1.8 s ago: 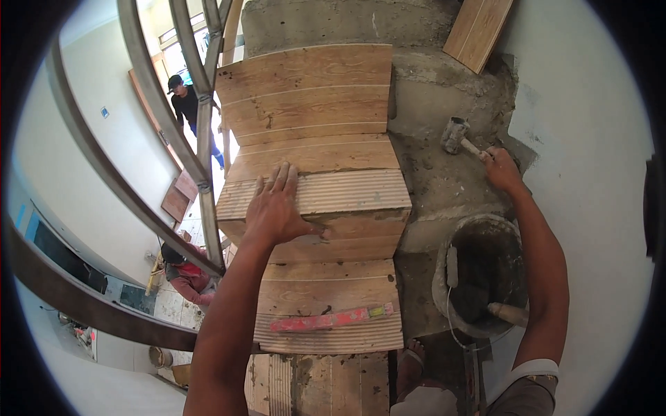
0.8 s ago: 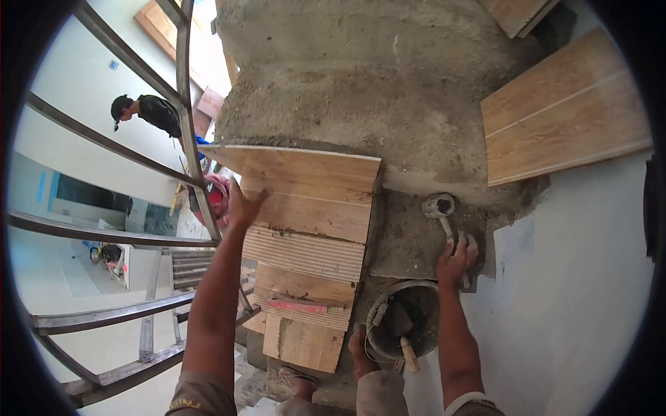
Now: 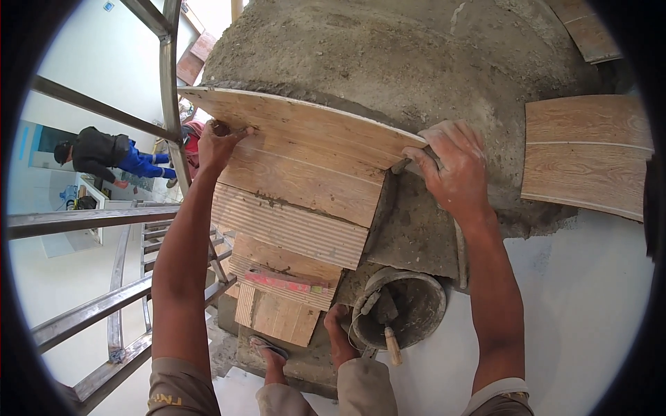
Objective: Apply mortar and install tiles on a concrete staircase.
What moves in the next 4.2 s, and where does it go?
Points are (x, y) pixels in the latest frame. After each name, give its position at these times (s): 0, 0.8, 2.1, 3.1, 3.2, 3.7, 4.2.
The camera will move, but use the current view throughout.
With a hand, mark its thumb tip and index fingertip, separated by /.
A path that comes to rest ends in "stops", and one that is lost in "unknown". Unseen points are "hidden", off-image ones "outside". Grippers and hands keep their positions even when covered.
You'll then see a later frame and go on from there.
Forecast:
rubber mallet with wooden handle: (460, 244) (460, 244) (460, 244) (458, 217) (460, 217) (390, 236) (383, 210)
left hand: (249, 130)/(228, 121) (248, 143)/(224, 120) (230, 146)/(226, 121) (258, 139)/(218, 121) (276, 145)/(234, 129) (319, 126)/(317, 133) (324, 127)/(326, 132)
right hand: (413, 153)/(424, 139) (418, 149)/(431, 129) (413, 151)/(425, 135) (456, 239)/(473, 227) (455, 242)/(469, 232) (399, 247)/(413, 235) (392, 227)/(410, 218)

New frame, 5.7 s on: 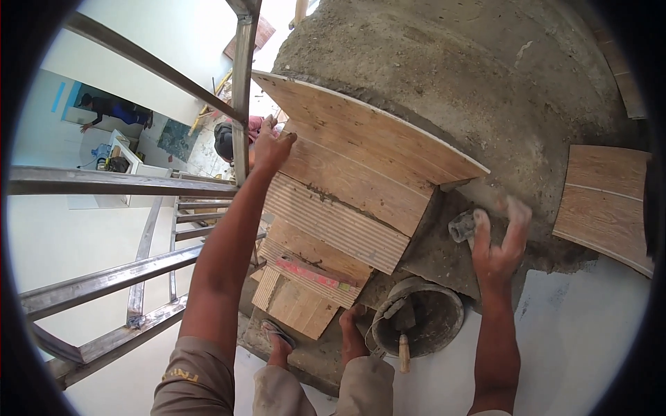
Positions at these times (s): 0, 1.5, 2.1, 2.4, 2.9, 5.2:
mortar trowel with wooden handle: (404, 333) (404, 333) (404, 333) (404, 333) (415, 323) (432, 262)
left hand: (296, 133)/(276, 115) (308, 114)/(295, 111) (303, 122)/(282, 113) (309, 231)/(285, 199) (305, 344)/(298, 316) unknown
right hand: (484, 213)/(501, 199) (472, 165)/(488, 166) (479, 181)/(496, 175) (462, 291)/(463, 289) (397, 333)/(406, 333) (421, 264)/(421, 262)

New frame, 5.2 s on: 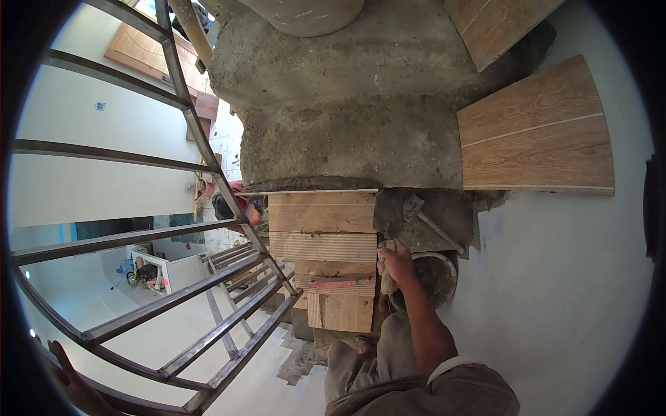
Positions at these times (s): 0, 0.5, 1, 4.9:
red spirit level: (339, 282) (339, 282) (339, 282) (274, 218)
mortar trowel with wooden handle: (389, 244) (401, 237) (381, 192) (425, 164)
right hand: (380, 250)/(382, 248) (394, 263)/(394, 249) (378, 217)/(389, 206) (295, 217)/(298, 206)

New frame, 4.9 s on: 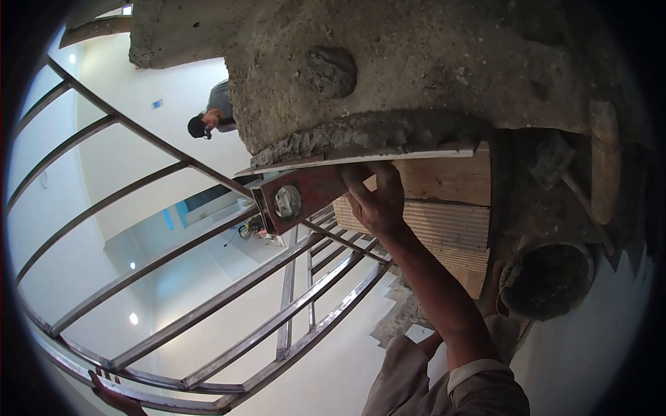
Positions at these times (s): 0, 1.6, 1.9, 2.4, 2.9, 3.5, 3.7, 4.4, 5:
rubber mallet with wooden handle: (567, 179) (567, 179) (567, 179) (567, 174) (387, 208) (423, 214) (417, 190) (469, 221) (540, 211)
red spirit level: (312, 192) (384, 222) (414, 239) (420, 240) stops
right hand: (350, 183)/(344, 170) (416, 246)/(417, 227) (485, 228)/(496, 203) (573, 202)/(584, 190) (427, 203)/(435, 184) (459, 195)/(474, 176) (455, 184)/(468, 165) (502, 194)/(522, 180) (554, 204)/(569, 193)

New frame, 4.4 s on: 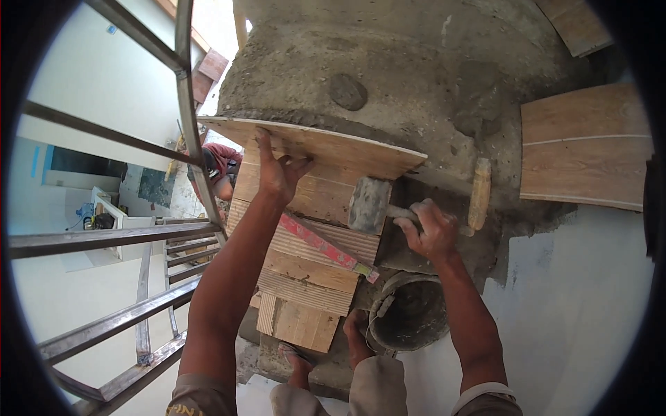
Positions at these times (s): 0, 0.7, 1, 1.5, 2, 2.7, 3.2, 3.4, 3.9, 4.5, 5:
rubber mallet with wooden handle: (393, 211) (428, 227) (464, 224) stops
red spirit level: (328, 248) (328, 248) (328, 248) (303, 228) (315, 208) (294, 197) (264, 183) (256, 182) (244, 182) (249, 188) (342, 229)
left hand: (255, 133)/(274, 137) (253, 134)/(270, 140) (249, 135)/(244, 143) (189, 21)/(129, 20) (151, 18)/(158, 36) (144, 23)/(150, 37) (141, 20)/(144, 33) (140, 20)/(142, 34) (138, 20)/(140, 35) (139, 21)/(139, 36) (149, 21)/(148, 37)
right hand: (398, 218)/(414, 210) (427, 241)/(439, 235) (408, 252)/(422, 241) (323, 257)/(332, 244) (312, 195)/(335, 194) (317, 179)/(327, 172) (294, 178)/(309, 171) (287, 179)/(306, 164) (280, 187)/(300, 168) (291, 182)/(308, 170) (366, 257)/(377, 241)

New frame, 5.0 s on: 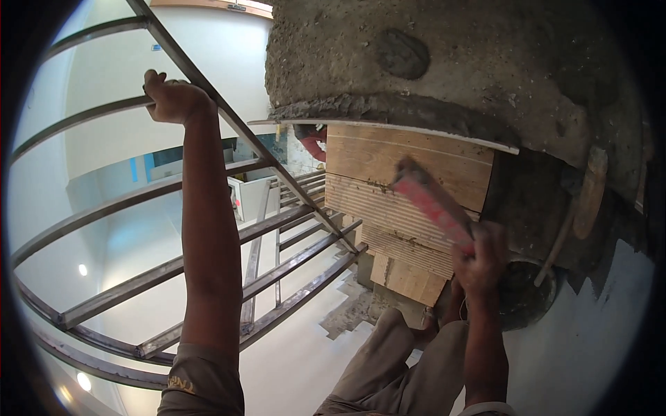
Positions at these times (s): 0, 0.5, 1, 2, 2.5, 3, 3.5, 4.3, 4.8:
rubber mallet with wooden handle: (560, 237) (560, 237) (574, 209) (415, 264) (401, 221) (431, 218) (429, 253) (447, 205) (437, 203)
red spirit level: (437, 208) (506, 214) stops
left hand: (151, 72)/(163, 78) (153, 71)/(166, 73) (359, 146)/(344, 146) (364, 103)/(378, 97) (369, 99)/(377, 98) (369, 99)/(376, 99) (358, 100)/(374, 94) (365, 95)/(375, 93) (368, 97)/(379, 99)
right hand: (463, 241)/(474, 227) (521, 233)/(535, 222) (563, 223)/(575, 218) (482, 226)/(496, 210) (469, 193)/(484, 174) (488, 194)/(511, 181) (488, 212)/(516, 194) (495, 183)/(528, 178) (489, 185)/(521, 173)

